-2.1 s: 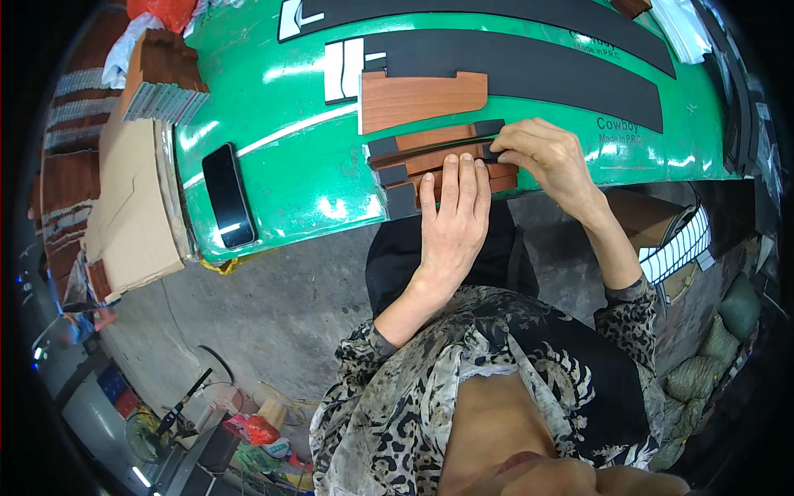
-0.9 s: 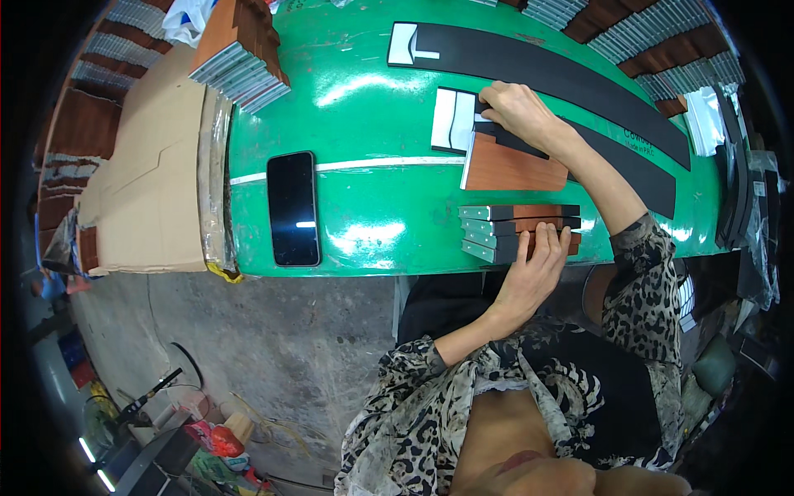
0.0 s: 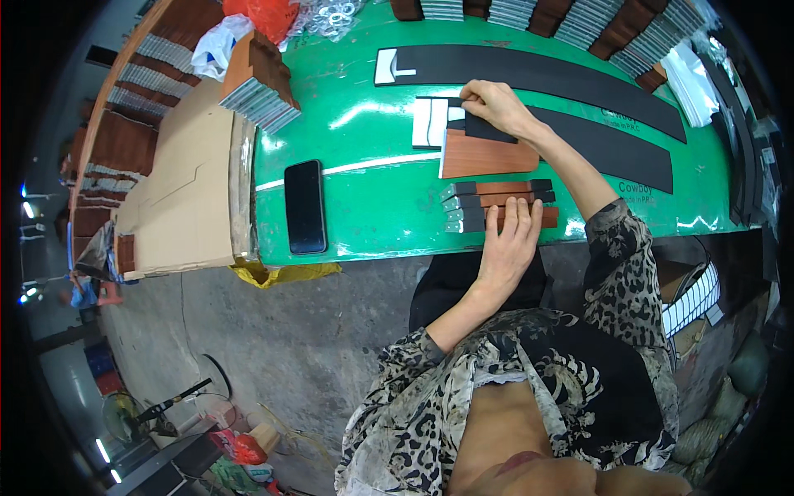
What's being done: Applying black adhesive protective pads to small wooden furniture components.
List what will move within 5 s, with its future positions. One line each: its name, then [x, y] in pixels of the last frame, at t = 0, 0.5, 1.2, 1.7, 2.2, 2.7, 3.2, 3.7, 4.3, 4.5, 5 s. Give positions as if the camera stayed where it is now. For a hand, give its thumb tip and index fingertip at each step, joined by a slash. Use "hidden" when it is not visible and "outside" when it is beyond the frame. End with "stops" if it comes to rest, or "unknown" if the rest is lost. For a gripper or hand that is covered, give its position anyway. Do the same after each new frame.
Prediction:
notched wooden piece with metal end: [504, 223] [509, 227] [519, 235] [512, 236] [501, 224] [493, 234] [495, 238] [495, 239] [496, 240] hidden hidden
black adhesive pad: [457, 102] [453, 112] hidden hidden [454, 118] stops
black adhesive pad: [406, 60] [406, 60] [413, 64] [407, 53] [561, 162] [545, 218] [544, 215] stops
left hand: [526, 236]/[535, 203] [533, 243]/[541, 207] [555, 238]/[549, 210] [538, 250]/[536, 221] [523, 243]/[527, 211] [510, 250]/[519, 219] stops
right hand: [465, 104]/[465, 97] [464, 110]/[467, 111] [423, 71]/[421, 65] [405, 52]/[411, 54] [561, 171]/[553, 155] [549, 224]/[551, 210] stops

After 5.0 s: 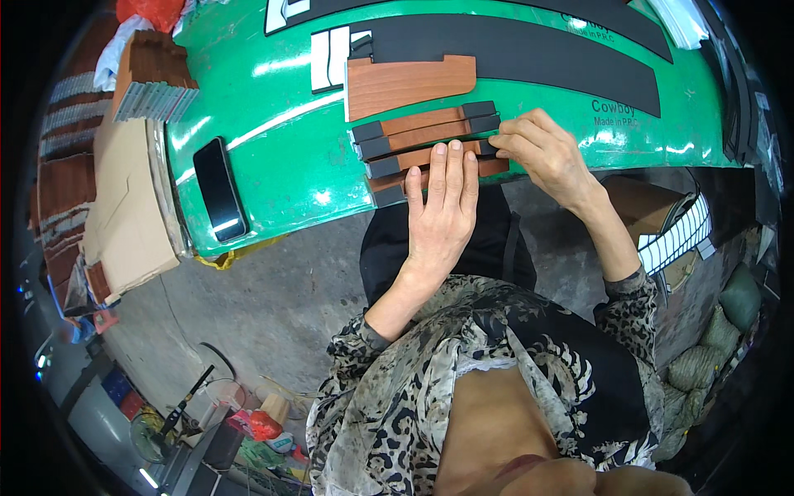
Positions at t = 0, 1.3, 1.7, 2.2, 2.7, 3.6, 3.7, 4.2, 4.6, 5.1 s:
notched wooden piece with metal end: hidden [440, 199] [451, 184] [460, 189] [465, 194] [433, 172] stops
black adhesive pad: hidden hidden [290, 15] outside outside [504, 169] [504, 168] [491, 166] stops
right hand: [508, 155]/[500, 140] [513, 163]/[510, 146] [399, 45]/[391, 39] [314, 1]/outside outside [505, 184]/[507, 165] [502, 179]/[504, 159] [504, 175]/[502, 158] [509, 176]/[503, 160] [502, 174]/[499, 157]

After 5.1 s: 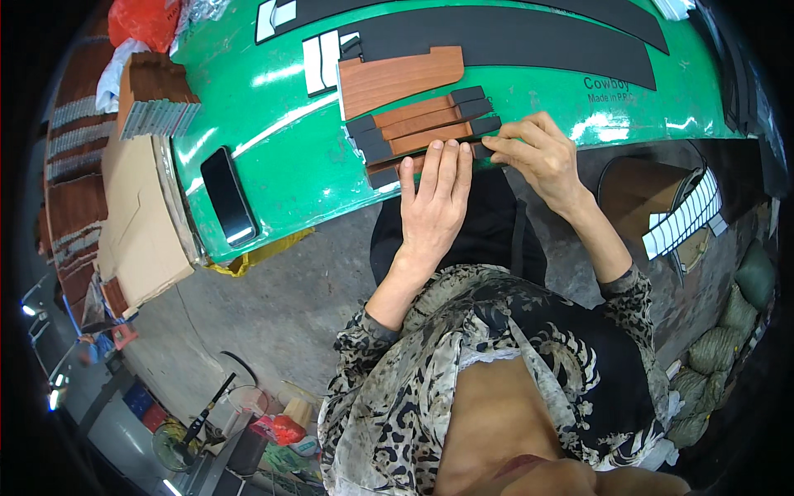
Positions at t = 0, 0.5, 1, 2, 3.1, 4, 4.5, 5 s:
black adhesive pad: [483, 150] [489, 147] [481, 151] [499, 148] [504, 160] [476, 144] stops
right hand: [498, 159]/[492, 142] [505, 157]/[504, 132] [498, 157]/[495, 142] [519, 161]/[516, 149] [518, 164]/[524, 148] [498, 164]/[499, 140] stops

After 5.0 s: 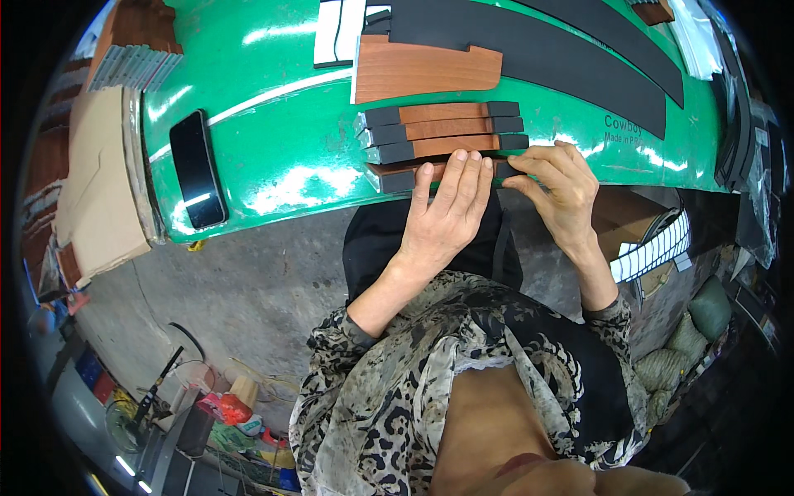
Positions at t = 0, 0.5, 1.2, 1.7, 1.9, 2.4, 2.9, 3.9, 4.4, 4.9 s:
notched wooden piece with metal end: [424, 71] [424, 71] [424, 71] [424, 71] [424, 71] [423, 80] [407, 80] [443, 101] [449, 92] [457, 90]
notched wooden piece with metal end: [442, 112] [442, 112] [442, 112] [442, 112] [442, 112] [442, 112] [442, 112] [445, 118] [452, 108] [459, 107]
notched wooden piece with metal end: [449, 174] [449, 173] [455, 171] [443, 175] [443, 175] [443, 175] [443, 175] [448, 178] [461, 152] [461, 152]
black adhesive pad: [507, 169] [510, 165] [515, 160] [504, 177] [504, 177] [504, 177] [504, 177] [511, 191] [527, 153] [520, 151]
black adhesive pad: [396, 153] [396, 153] [396, 153] [396, 153] [396, 153] [396, 153] [396, 153] [389, 157] [410, 144] [406, 146]
left hand: [469, 195]/[483, 165] [475, 193]/[497, 170] [471, 197]/[495, 181] [443, 212]/[475, 210] [404, 188]/[407, 139] [406, 173]/[379, 109] [399, 177]/[381, 109] [423, 188]/[344, 67] [421, 173]/[355, 71] [411, 177]/[364, 68]
right hand: [508, 182]/[518, 162] [509, 183]/[515, 160] [523, 196]/[534, 164] [535, 129]/[535, 107] [509, 75]/[513, 54] [489, 81]/[497, 70] [460, 94]/[471, 65] [551, 140]/[531, 84] [491, 162]/[525, 73] [558, 104]/[519, 61]

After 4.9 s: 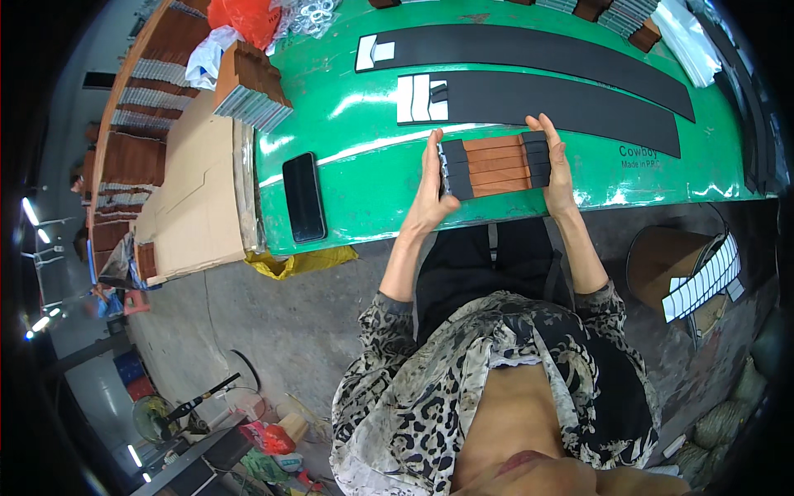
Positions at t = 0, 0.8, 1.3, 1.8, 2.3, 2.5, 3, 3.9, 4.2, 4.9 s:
notched wooden piece with metal end: [500, 187] [503, 185] [496, 190] [490, 197] [492, 196] [495, 194] [495, 198] [490, 205] stops
black adhesive pad: [459, 181] [458, 180] [458, 180] [458, 180] [460, 184] [461, 184] [459, 187] [444, 187] stops
left hand: [462, 201]/[430, 131] [474, 206]/[422, 142] [452, 210]/[436, 191] [443, 214]/[423, 197] [444, 211]/[428, 193] [446, 211]/[431, 193] [451, 214]/[442, 198] [457, 221]/[455, 210] [456, 222]/[455, 210] [458, 218]/[455, 201]
right hand: [565, 141]/[540, 116] [559, 143]/[562, 115] [538, 191]/[542, 182] [535, 198]/[543, 181] [542, 193]/[546, 177] [553, 179]/[550, 166] [489, 199]/[484, 182] [472, 199]/[467, 181] stops

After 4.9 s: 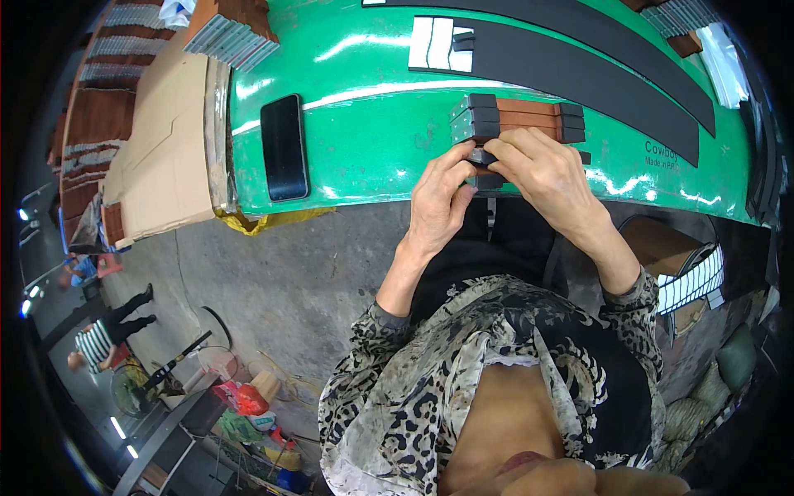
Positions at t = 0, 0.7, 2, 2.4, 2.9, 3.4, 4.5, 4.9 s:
notched wooden piece with metal end: [525, 107] [525, 107] [525, 107] [525, 107] [525, 107] [525, 107] [512, 105] [508, 105]
notched wooden piece with metal end: [527, 119] [527, 119] [527, 119] [527, 119] [527, 119] [527, 119] [511, 120] [507, 119]
notched wooden piece with metal end: [527, 157] [525, 155] [521, 153] [523, 152] [531, 154] [538, 150] [512, 148] [507, 147]
notched wooden piece with metal end: [506, 180] [506, 180] [506, 180] [506, 180] [506, 180] [506, 180] [512, 158] [507, 156]
black adhesive pad: [584, 157] hidden hidden hidden hidden [593, 153] [559, 139] [554, 145]
black adhesive pad: [485, 157] [498, 152] hidden [495, 151] [500, 153] [506, 149] hidden hidden
left hand: [471, 188]/[474, 169] [471, 185]/[476, 163] [472, 187]/[477, 165] [465, 186]/[474, 166] [459, 188]/[464, 168] [466, 182]/[465, 154] [476, 139]/[445, 88] [454, 121]/[448, 88]

